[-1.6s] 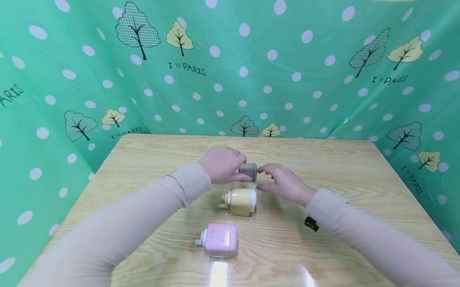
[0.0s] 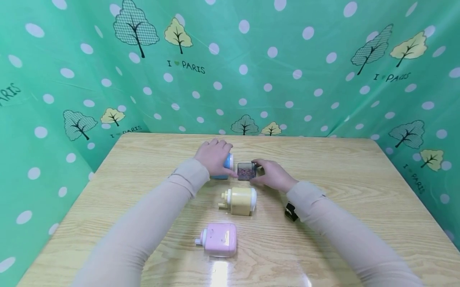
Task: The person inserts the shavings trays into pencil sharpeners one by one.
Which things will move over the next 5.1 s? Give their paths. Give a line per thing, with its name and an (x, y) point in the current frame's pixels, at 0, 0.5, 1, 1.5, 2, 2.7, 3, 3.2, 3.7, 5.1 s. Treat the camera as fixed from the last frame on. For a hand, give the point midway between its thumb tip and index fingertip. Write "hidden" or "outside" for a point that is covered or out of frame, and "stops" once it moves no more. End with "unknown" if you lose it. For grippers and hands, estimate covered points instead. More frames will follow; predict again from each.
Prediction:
clear gray shavings tray: (247, 171) (246, 171) (246, 171) (245, 171) (245, 171) (242, 172) (241, 172) (239, 172) stops
left hand: (231, 161) (228, 163) (226, 169) unknown
right hand: (249, 171) (249, 172) (249, 172) (248, 172) (248, 172) (244, 172) (242, 173) (240, 173) (238, 172) (236, 171)

